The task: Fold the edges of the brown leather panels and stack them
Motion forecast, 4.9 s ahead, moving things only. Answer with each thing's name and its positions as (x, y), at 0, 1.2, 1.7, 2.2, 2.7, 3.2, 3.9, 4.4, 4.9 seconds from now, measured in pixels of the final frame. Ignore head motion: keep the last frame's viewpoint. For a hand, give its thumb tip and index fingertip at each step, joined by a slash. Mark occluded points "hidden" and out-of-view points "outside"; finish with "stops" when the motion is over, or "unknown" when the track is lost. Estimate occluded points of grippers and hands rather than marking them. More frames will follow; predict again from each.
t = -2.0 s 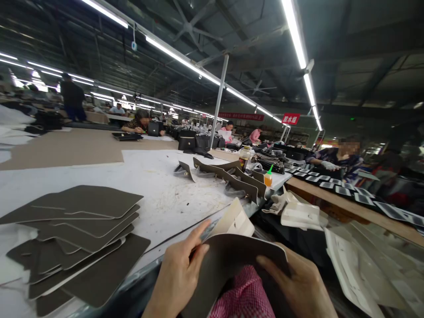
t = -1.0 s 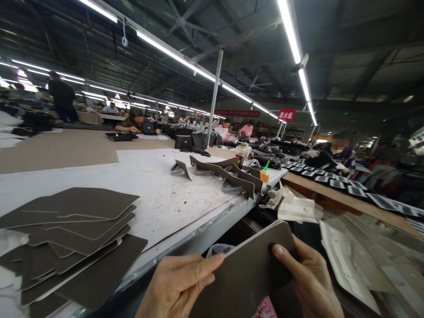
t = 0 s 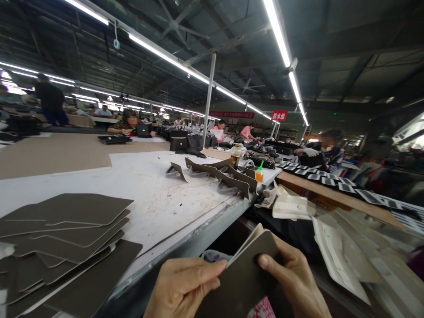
brown leather panel: (244, 278) (249, 278) (243, 275) (240, 272) (237, 276) (236, 282) (247, 291) (252, 296) (247, 299)
cream-backed leather flap with clasp: (250, 238) (249, 236) (247, 235) (240, 233) (234, 239) (235, 247) (242, 259) (244, 267) (240, 267)
left hand: (215, 275)/(234, 265) (229, 272)/(242, 259) (217, 259)/(221, 270) (219, 254)/(227, 258) (221, 252)/(227, 260) (218, 267)/(235, 259) (230, 282)/(241, 271) unknown
right hand: (255, 252)/(252, 252) (257, 244)/(254, 254) (260, 243)/(258, 252) (251, 241)/(250, 249) (243, 248)/(245, 264) (243, 254)/(250, 275) (252, 258)/(259, 279) (251, 262)/(259, 283) (245, 263)/(258, 286)

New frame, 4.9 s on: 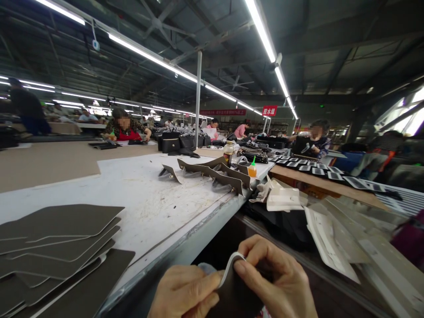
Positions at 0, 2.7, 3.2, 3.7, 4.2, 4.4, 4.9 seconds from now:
cream-backed leather flap with clasp: (170, 173) (170, 173) (168, 172) (152, 240) (149, 233) (147, 234) (146, 230)
brown leather panel: (65, 220) (65, 220) (65, 220) (65, 220) (65, 219) (68, 220) (71, 187)
left hand: (216, 294)/(225, 279) (104, 247)/(100, 238) (112, 247)/(118, 242) (123, 244)/(108, 227) (118, 254)/(125, 232) (110, 251)/(117, 233) (97, 250)/(114, 242)
right hand: (234, 259)/(248, 281) (209, 206)/(208, 200) (166, 186)/(167, 179) (101, 213)/(106, 221) (90, 217)/(95, 207) (95, 216)/(101, 207) (98, 176)/(106, 175)

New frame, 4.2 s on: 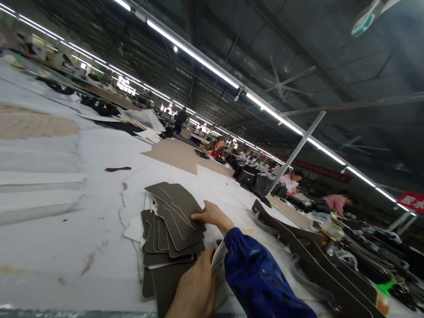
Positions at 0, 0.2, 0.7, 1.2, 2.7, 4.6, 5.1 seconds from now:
cream-backed leather flap with clasp: (219, 263) (219, 266) (235, 268) (246, 291) hidden hidden hidden
brown leather panel: (185, 203) (186, 205) (204, 187) outside outside outside outside
left hand: (212, 274)/(218, 252) (210, 265)/(215, 249) (209, 258)/(217, 261) (194, 261)/(221, 255) outside outside outside
right hand: (196, 212)/(199, 206) (198, 213)/(201, 208) (220, 189)/(222, 190) outside outside unknown

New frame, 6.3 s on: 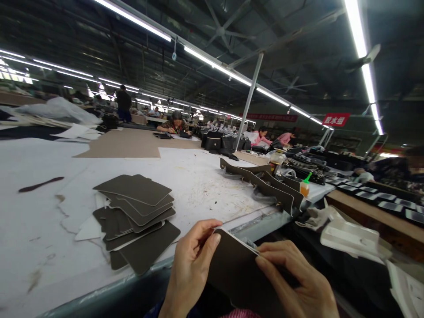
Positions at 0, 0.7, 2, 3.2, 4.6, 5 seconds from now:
cream-backed leather flap with clasp: (246, 245) (232, 236) (241, 254) (246, 220) (294, 250) (297, 266)
brown leather panel: (237, 269) (241, 274) (248, 280) (254, 257) (276, 280) (275, 285)
left hand: (217, 231)/(219, 223) (218, 234)/(229, 234) (232, 251)/(234, 237) (219, 235)/(224, 245) (243, 260)/(248, 268) (245, 265)/(241, 284)
right hand: (260, 255)/(259, 267) (259, 257)/(256, 266) (259, 253)/(262, 269) (285, 269)/(283, 266) (311, 259)/(313, 261) (316, 274)/(315, 281)

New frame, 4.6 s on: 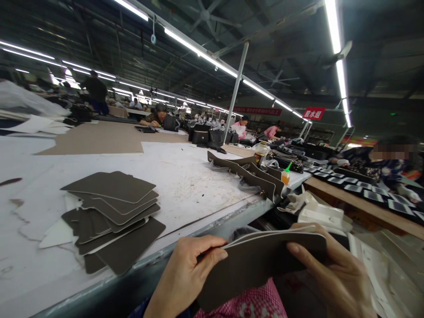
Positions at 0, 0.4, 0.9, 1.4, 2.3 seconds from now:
cream-backed leather flap with clasp: (272, 232) (273, 247) (270, 235) (271, 233) (267, 234)
brown leather panel: (255, 261) (254, 266) (257, 271) (260, 275) (264, 275)
left hand: (225, 247)/(230, 254) (228, 251)/(224, 269) (228, 258)/(233, 271) (230, 269)/(242, 257) (245, 255)/(254, 259)
right hand: (286, 239)/(287, 240) (289, 252)/(288, 258) (286, 239)/(289, 240) (283, 233)/(290, 241) (275, 240)/(282, 254)

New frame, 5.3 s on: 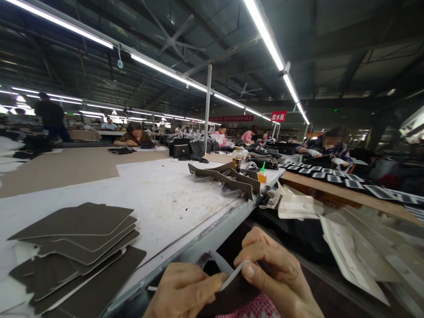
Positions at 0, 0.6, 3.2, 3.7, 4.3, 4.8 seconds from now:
cream-backed leather flap with clasp: (231, 276) (227, 252) hidden hidden hidden hidden
brown leather panel: (78, 220) (78, 220) hidden (90, 219) (170, 178) (301, 210)
stack of brown leather panels: (73, 261) (73, 261) hidden (111, 228) stops
right hand: (240, 261)/(236, 274) (234, 245)/(230, 256) (227, 223)/(225, 224) (231, 237)/(227, 238) (233, 224)/(228, 219) (314, 213)/(314, 203)

